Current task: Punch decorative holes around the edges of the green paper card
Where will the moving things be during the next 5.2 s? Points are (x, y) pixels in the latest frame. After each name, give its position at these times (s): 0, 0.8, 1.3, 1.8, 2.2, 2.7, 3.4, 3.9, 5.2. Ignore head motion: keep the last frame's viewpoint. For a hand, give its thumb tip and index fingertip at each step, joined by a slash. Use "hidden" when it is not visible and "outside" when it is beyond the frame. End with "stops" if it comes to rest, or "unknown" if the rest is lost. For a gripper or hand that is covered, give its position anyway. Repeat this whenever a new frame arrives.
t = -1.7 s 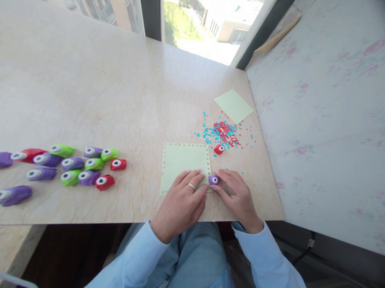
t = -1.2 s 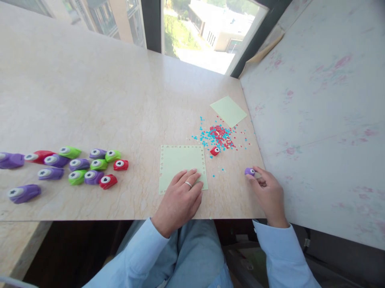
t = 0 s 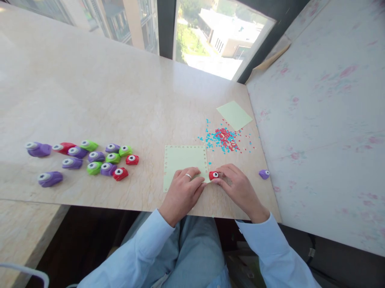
left hand: (204, 183)/(203, 183) (205, 186)/(204, 187) (205, 187)/(204, 189) (208, 190)/(207, 187) (203, 188)/(208, 179) (202, 187)/(208, 181) (202, 188)/(208, 182) (202, 187)/(208, 182) (205, 194)/(208, 185)

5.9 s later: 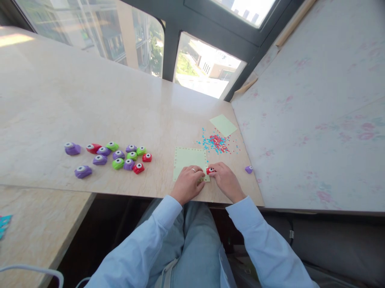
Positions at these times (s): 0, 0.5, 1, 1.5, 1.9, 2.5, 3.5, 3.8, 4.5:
small red craft punch: (211, 170) (209, 171) (209, 172) (212, 169) (207, 170) (206, 171) (204, 169) stops
left hand: (204, 181)/(205, 179) (203, 181)/(204, 179) (203, 180)/(205, 173) (204, 179)/(206, 173) (203, 175)/(205, 175) (201, 175)/(202, 178) (201, 175)/(202, 165) (201, 174)/(202, 169) (202, 175)/(201, 173)
right hand: (212, 173)/(206, 169) (210, 174)/(206, 171) (209, 175)/(205, 172) (212, 172)/(207, 167) (208, 170)/(205, 167) (205, 173)/(202, 167) (207, 172)/(204, 169) (209, 173)/(206, 174) (207, 174)/(205, 178)

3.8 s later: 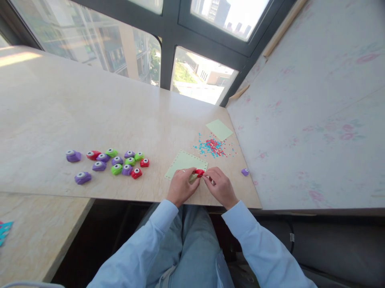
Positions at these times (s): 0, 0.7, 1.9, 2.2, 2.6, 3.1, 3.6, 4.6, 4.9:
right hand: (205, 176)/(202, 177) (204, 178)/(202, 181) (207, 178)/(203, 181) (204, 178)/(202, 181) (202, 177)/(201, 180) (204, 177)/(203, 181) (202, 176)/(201, 179) (204, 177)/(203, 181) (213, 173)/(211, 173)

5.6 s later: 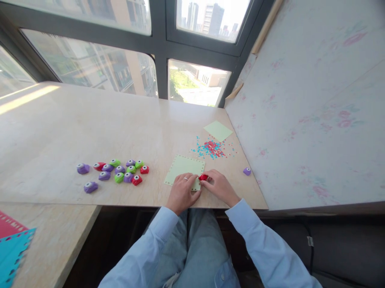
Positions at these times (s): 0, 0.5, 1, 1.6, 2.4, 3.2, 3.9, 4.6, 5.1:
small red craft punch: (204, 178) (214, 182) (197, 187) (164, 180) (165, 182) (167, 183) (169, 187) stops
left hand: (199, 189)/(200, 178) (198, 189)/(198, 178) (195, 186)/(195, 175) (166, 182)/(163, 176) (166, 184)/(165, 178) (165, 184)/(166, 179) (167, 189)/(168, 182) stops
right hand: (203, 181)/(201, 177) (213, 185)/(216, 178) (198, 190)/(192, 180) (208, 183)/(210, 177) (205, 179)/(206, 175) (202, 180)/(200, 182) (198, 175)/(198, 179) (199, 177)/(197, 180) (198, 178)/(197, 180)

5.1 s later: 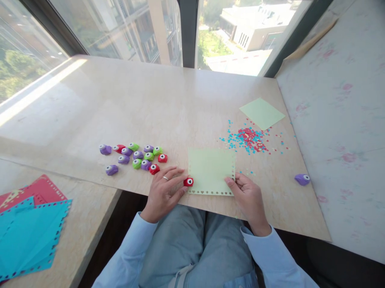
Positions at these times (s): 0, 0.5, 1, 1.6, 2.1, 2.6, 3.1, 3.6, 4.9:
green paper card with punched edges: (211, 171) (211, 171) (210, 170) (209, 169) (208, 169) (207, 166) (211, 167) (222, 164) (227, 169)
left hand: (185, 186)/(188, 178) (179, 180)/(177, 179) (193, 175)/(173, 190) (195, 184)/(181, 183) (192, 183)/(182, 183) (189, 178)/(177, 185) (190, 191)/(190, 175) (181, 183)/(184, 175) (183, 195)/(185, 173)
right hand: (226, 178)/(224, 178) (226, 179)/(224, 176) (225, 179)/(224, 174) (225, 179)/(223, 174) (225, 179)/(222, 176) (225, 180)/(222, 175) (228, 181)/(225, 178) (242, 180)/(241, 179) (245, 185)/(243, 180)

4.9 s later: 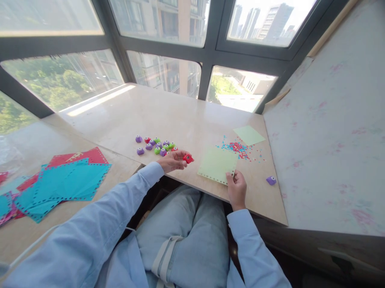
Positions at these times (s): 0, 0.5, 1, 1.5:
small red craft punch: (188, 158) (174, 149) (177, 160) (175, 156)
green paper card with punched edges: (218, 165) (242, 166) (238, 169) (235, 169)
left hand: (186, 164)/(189, 157) (176, 153)/(175, 149) (175, 162)/(177, 160) (174, 157)/(174, 154)
right hand: (228, 173)/(228, 173) (249, 176)/(251, 176) (248, 177)/(250, 176) (245, 177)/(247, 175)

